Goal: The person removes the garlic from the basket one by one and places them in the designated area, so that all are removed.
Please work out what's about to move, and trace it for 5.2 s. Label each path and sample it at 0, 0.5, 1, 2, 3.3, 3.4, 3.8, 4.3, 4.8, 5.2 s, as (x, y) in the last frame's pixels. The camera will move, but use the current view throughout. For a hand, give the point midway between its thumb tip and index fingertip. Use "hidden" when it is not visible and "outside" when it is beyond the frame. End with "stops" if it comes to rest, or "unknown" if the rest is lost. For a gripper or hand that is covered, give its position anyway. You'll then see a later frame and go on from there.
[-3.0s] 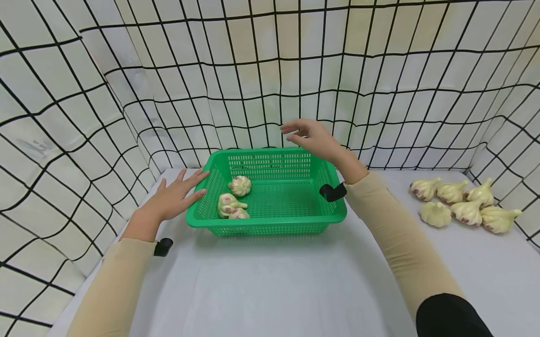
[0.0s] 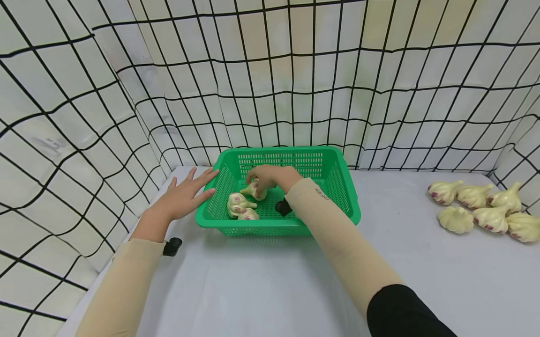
white garlic bulb with purple streaks: (256, 190) (259, 189) (266, 182) (272, 173) (296, 163) (299, 162) (321, 162) (342, 168) (361, 177) (375, 188)
right hand: (241, 189) (243, 188) (252, 183) (259, 174) (287, 163) (291, 163) (313, 163) (335, 166) (355, 177) (366, 186)

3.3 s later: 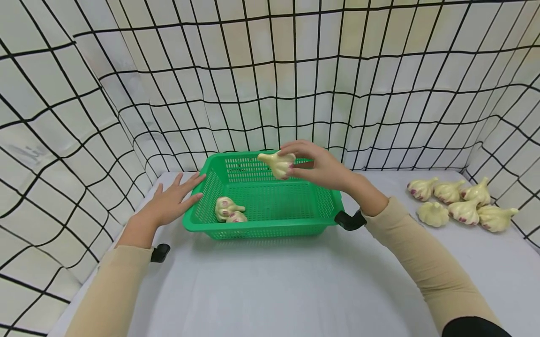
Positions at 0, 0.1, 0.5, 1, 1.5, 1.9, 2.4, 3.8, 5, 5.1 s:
white garlic bulb with purple streaks: (280, 165) (283, 164) (304, 164) (324, 168) (343, 177) (356, 187) (367, 204) (417, 230) (445, 237) (445, 237)
right hand: (273, 166) (276, 165) (297, 164) (319, 167) (338, 177) (348, 186) (360, 202) (407, 229) (434, 236) (433, 236)

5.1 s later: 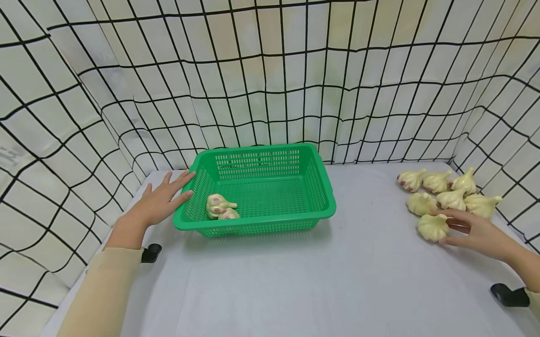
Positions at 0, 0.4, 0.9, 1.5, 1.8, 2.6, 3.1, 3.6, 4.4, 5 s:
right hand: (422, 227) (423, 226) (425, 225) (430, 216) (427, 207) (380, 180) (346, 165) (314, 146) (255, 152) (230, 191)

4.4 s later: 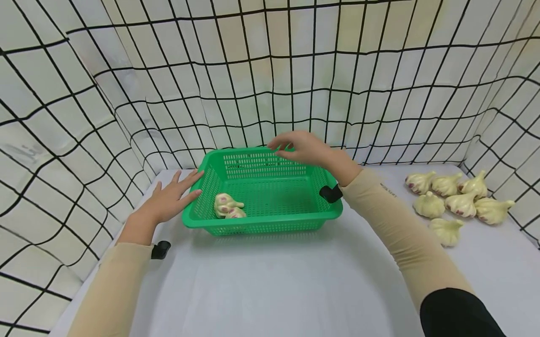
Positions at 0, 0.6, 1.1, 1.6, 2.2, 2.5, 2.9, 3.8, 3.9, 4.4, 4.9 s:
white garlic bulb with purple streaks: (235, 214) (235, 214) (235, 214) (233, 213) (232, 212) (234, 211) (237, 206) (257, 189) (258, 188) (270, 182) (287, 178)
right hand: (263, 152) (237, 190) (225, 207) (222, 216) (220, 216) (224, 213) (228, 207) (248, 192) (250, 191) (262, 186) (279, 179)

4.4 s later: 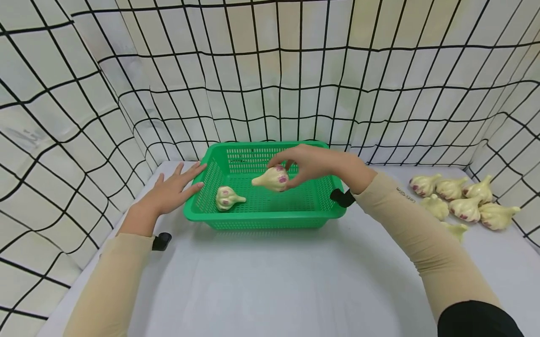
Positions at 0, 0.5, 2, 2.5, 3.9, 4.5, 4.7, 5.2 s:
white garlic bulb with purple streaks: (274, 179) (292, 175) (363, 167) (386, 170) (449, 192) (472, 203) (481, 208) (483, 222)
right hand: (266, 182) (284, 176) (354, 169) (376, 171) (435, 194) (459, 203) (468, 208) (474, 223)

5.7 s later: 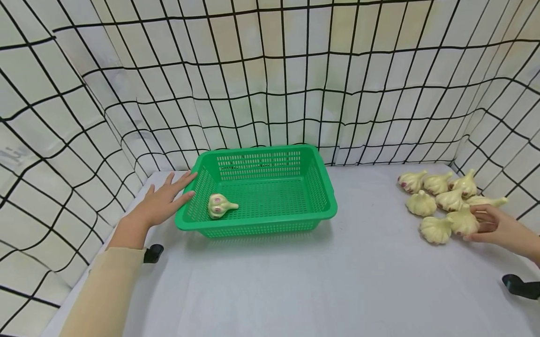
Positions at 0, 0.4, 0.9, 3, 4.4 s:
right hand: (456, 222) (455, 225) (449, 227) (473, 200) (356, 153)

